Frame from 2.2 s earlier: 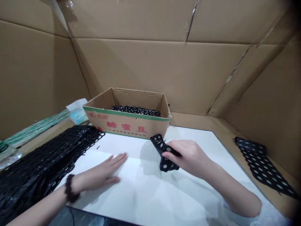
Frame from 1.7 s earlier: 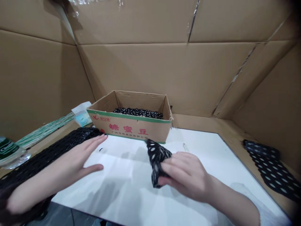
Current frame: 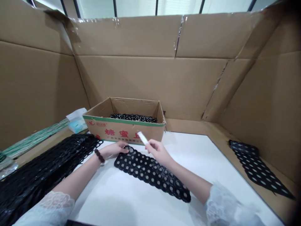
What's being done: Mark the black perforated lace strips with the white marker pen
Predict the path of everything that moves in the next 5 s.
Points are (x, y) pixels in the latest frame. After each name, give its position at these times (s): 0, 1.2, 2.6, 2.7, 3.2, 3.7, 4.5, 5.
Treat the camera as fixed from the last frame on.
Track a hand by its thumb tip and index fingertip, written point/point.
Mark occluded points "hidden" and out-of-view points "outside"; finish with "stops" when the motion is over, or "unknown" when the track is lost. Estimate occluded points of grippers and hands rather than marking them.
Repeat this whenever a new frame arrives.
white marker pen: (144, 141) (135, 153) (135, 155) (135, 155) (135, 153) (134, 157) (133, 159) (135, 160)
left hand: (130, 151)/(130, 151) (127, 148)/(126, 150) (129, 151)/(126, 154) (129, 152)/(127, 154) (128, 148)/(125, 151) (127, 145)/(128, 149) (126, 152)/(123, 156) (130, 159)/(128, 162)
right hand: (147, 145)/(147, 151) (138, 155)/(139, 158) (137, 155)/(138, 158) (137, 155)/(138, 158) (137, 154)/(138, 158) (136, 158)/(139, 161) (135, 160)/(137, 163) (134, 160)/(137, 164)

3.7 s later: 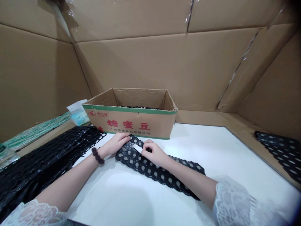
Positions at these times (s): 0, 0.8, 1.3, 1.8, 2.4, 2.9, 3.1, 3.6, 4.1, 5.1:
black perforated lace strip: (157, 172) (157, 173) (162, 174) (158, 171) (160, 171) (160, 172) (161, 172) (163, 174) (164, 172) (161, 176)
white marker pen: (140, 150) (139, 152) (140, 154) (143, 152) (141, 151) (143, 155) (144, 157) (143, 155) (147, 153) (138, 154)
left hand: (132, 137)/(132, 141) (130, 145)/(127, 149) (135, 153)/(133, 156) (130, 139)/(130, 143) (131, 137)/(132, 139) (130, 143)/(128, 144) (130, 141)/(130, 142) (131, 143)/(131, 146) (130, 136)/(127, 139) (127, 143)/(127, 142)

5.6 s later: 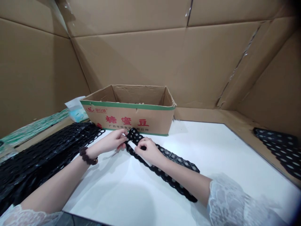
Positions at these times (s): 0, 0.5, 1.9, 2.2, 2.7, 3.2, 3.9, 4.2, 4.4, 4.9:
black perforated lace strip: (162, 172) (162, 172) (164, 157) (163, 154) (160, 156) (157, 166) (158, 167) (159, 169) (158, 169) (157, 161)
white marker pen: (137, 151) (139, 153) (137, 151) (136, 151) (132, 149) (136, 145) (137, 145) (137, 146) (136, 147) (151, 132)
right hand: (136, 147)/(137, 152) (135, 148)/(137, 153) (133, 145)/(133, 151) (133, 146)/(133, 151) (132, 148)/(133, 153) (138, 149)/(135, 145) (141, 150)/(141, 145) (142, 149)/(142, 147) (140, 152)/(142, 148) (154, 132)/(153, 136)

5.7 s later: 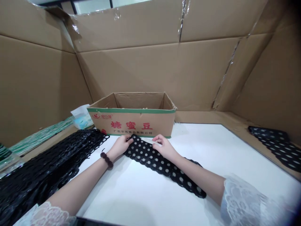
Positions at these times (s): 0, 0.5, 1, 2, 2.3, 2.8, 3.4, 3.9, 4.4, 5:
black perforated lace strip: (161, 164) (160, 167) (160, 168) (163, 172) (162, 172) (157, 172) (157, 171) (157, 171) (158, 170) (159, 176)
white marker pen: (151, 142) (149, 142) (148, 143) (148, 148) (145, 146) (141, 152) (141, 148) (141, 149) stops
left hand: (134, 139)/(135, 139) (130, 137)/(132, 137) (131, 134)/(134, 141) (139, 141)/(137, 143) (136, 137)/(135, 138) (129, 130)/(128, 134) (129, 130)/(128, 133) (129, 131)/(129, 133) (130, 131)/(130, 134) (137, 137)/(133, 138)
right hand: (154, 145)/(153, 141) (154, 146)/(153, 142) (154, 148)/(151, 143) (150, 149)/(147, 145) (150, 150)/(147, 145) (146, 157)/(146, 160) (145, 153)/(142, 157) (145, 155)/(141, 159) (144, 153)/(142, 160) (141, 156)/(141, 161)

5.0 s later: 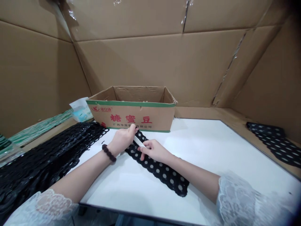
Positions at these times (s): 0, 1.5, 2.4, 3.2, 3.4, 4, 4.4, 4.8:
black perforated lace strip: (158, 167) (155, 166) (157, 160) (164, 159) (165, 159) (166, 163) (165, 162) (165, 165)
white marker pen: (141, 144) (137, 147) (141, 141) (147, 145) (147, 145) (146, 143) (147, 146) (145, 148)
left hand: (137, 130)/(133, 132) (129, 123)/(127, 126) (130, 122)/(129, 124) (136, 136)/(133, 139) (136, 136)/(133, 140) (137, 134)/(137, 138) (136, 133)/(132, 138) (135, 139)/(132, 141)
right hand: (141, 148)/(140, 154) (141, 151)/(139, 156) (147, 146)/(145, 148) (153, 149)/(153, 152) (152, 148)/(152, 153) (151, 147)/(152, 152) (152, 150)/(151, 153) (151, 151)/(151, 155)

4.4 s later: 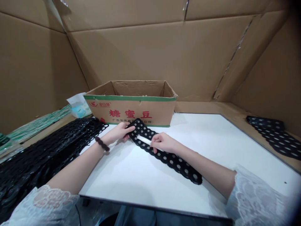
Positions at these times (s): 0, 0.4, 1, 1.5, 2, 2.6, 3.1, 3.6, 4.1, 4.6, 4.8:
black perforated lace strip: (165, 156) (165, 159) (167, 159) (165, 156) (161, 158) (162, 160) (161, 163) (162, 164) (160, 165) stops
white marker pen: (147, 141) (145, 143) (145, 142) (146, 140) (152, 143) (153, 144) (154, 145) (153, 145) (152, 145) (148, 145) (147, 146)
left hand: (136, 128)/(132, 133) (134, 134)/(131, 136) (137, 133)/(133, 138) (132, 130)/(131, 134) (127, 137)/(136, 127) (136, 129)/(136, 128) (134, 127)/(134, 132) (135, 122)/(139, 133) (136, 123)/(139, 136) (141, 129)/(142, 137) (143, 135)/(143, 139)
right hand: (152, 145)/(151, 148) (151, 146)/(151, 150) (149, 143)/(149, 149) (151, 143)/(150, 148) (154, 144)/(150, 143) (155, 145)/(150, 143) (153, 145)/(152, 142) (153, 145)/(150, 142) (152, 147)/(148, 142) (149, 147)/(147, 145) (147, 147)/(147, 148)

